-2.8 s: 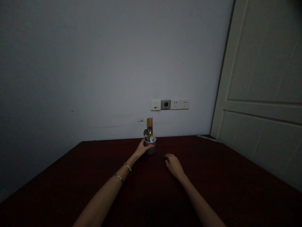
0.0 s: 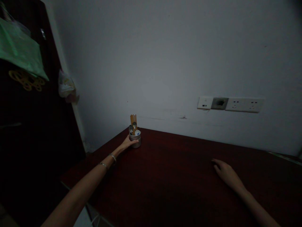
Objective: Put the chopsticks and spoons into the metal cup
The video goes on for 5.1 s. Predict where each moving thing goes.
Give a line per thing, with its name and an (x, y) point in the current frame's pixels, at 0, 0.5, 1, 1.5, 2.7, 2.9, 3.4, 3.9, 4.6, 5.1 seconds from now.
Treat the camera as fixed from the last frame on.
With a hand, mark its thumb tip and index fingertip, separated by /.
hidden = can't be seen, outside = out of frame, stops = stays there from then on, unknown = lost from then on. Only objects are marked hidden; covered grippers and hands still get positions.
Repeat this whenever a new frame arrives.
white ceramic spoon: (138, 133) (137, 133) (137, 133) (137, 133) (136, 134) (135, 134) (137, 132) (140, 124) (139, 113) (138, 111)
right hand: (215, 165)/(212, 161) (215, 165)/(212, 161) (207, 153)/(204, 154) (149, 127)/(147, 127) (136, 131)/(136, 132) (136, 132)/(135, 132) (137, 127)/(136, 127) (143, 118)/(142, 118) (142, 114)/(143, 110) (139, 118)/(139, 119)

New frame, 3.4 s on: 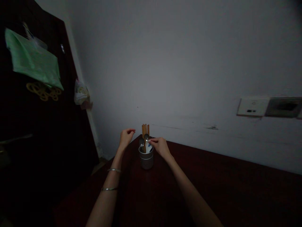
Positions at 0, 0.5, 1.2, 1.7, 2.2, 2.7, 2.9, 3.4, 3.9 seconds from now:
white ceramic spoon: (149, 148) (152, 139) (151, 126) (149, 123) (157, 139) (163, 151) stops
left hand: (134, 132)/(136, 131) (134, 127)/(135, 125) (153, 130)/(152, 132) (152, 127)/(152, 127) (140, 135)/(141, 137) (141, 139)/(140, 141) stops
right hand: (149, 142)/(147, 141) (156, 131)/(154, 130) (155, 128)/(157, 120) (151, 132)/(151, 132) unknown

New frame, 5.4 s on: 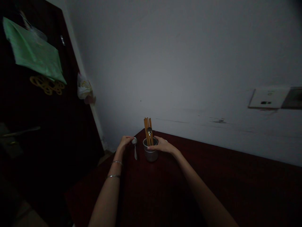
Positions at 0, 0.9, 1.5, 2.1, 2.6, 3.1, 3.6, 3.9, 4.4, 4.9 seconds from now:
metal spoon: (135, 149) (139, 155) stops
metal spoon: (150, 136) (150, 136) (150, 136) (150, 136) (150, 136) (150, 136) (150, 136) (152, 131) (185, 137) (185, 147)
left hand: (135, 138)/(133, 140) (137, 146)/(136, 148) (141, 139)/(139, 142) (146, 141)/(148, 139) (147, 140)/(148, 140) (148, 140)/(148, 141) (148, 140)/(148, 141) (148, 139)/(149, 141) stops
right hand: (149, 149)/(149, 139) (148, 149)/(148, 139) (149, 149)/(148, 139) (154, 137)/(154, 133) (151, 138)/(151, 138) (150, 138)/(151, 139) (150, 138)/(152, 139) (152, 129)/(153, 131) (186, 131)/(185, 135) (187, 143)/(189, 142)

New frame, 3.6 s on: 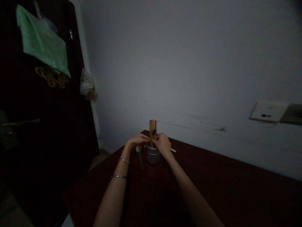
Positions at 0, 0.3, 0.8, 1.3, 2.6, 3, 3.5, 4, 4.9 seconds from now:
metal spoon: (154, 138) (158, 133) (188, 141) (187, 152) (185, 153) (188, 153) stops
wooden chopstick: hidden hidden hidden hidden hidden hidden (151, 133) (149, 130) (145, 119)
wooden chopstick: hidden hidden hidden hidden hidden hidden (153, 133) (151, 130) (148, 118)
right hand: (154, 140)/(155, 141) (157, 131)/(157, 133) (189, 136)/(188, 140) (188, 148)/(190, 147) (186, 142)/(186, 145) (175, 137)/(173, 137) (174, 139)/(172, 139) (176, 139)/(174, 140) (173, 130)/(169, 127)

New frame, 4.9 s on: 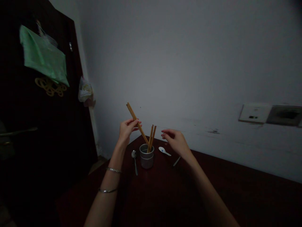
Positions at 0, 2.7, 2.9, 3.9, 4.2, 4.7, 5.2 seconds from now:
wooden chopstick: (137, 124) hidden (137, 151) stops
wooden chopstick: (139, 124) (168, 152) stops
wooden chopstick: hidden hidden hidden (152, 138) (154, 133) (165, 123) (177, 155)
wooden chopstick: hidden hidden hidden (153, 138) (155, 133) (166, 123) (179, 155)
right hand: (164, 134)/(161, 132) (170, 145)/(170, 147) (169, 144)/(167, 144) (152, 137)/(152, 137) (155, 129)/(155, 130) (167, 110)/(167, 110) (179, 129)/(177, 130)

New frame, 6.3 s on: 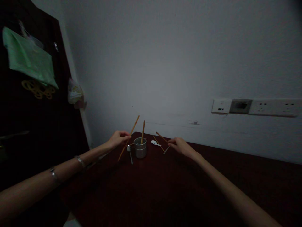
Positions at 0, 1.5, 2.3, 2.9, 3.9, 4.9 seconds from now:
wooden chopstick: (129, 138) (109, 171) stops
wooden chopstick: (168, 143) (159, 154) (162, 155) stops
wooden chopstick: (143, 133) (143, 133) (146, 130) (149, 130) (165, 120) (122, 182)
wooden chopstick: (143, 133) (143, 133) (147, 130) (150, 130) (167, 119) (165, 163)
left hand: (131, 137)/(130, 138) (116, 164)/(116, 163) (147, 133)/(145, 131) (146, 131)/(145, 132) (166, 110)/(165, 111) (137, 176)/(138, 174)
right hand: (168, 144)/(166, 145) (156, 154)/(155, 154) (164, 143)/(160, 141) (171, 144)/(167, 141) (166, 126)/(164, 123) (170, 163)/(168, 162)

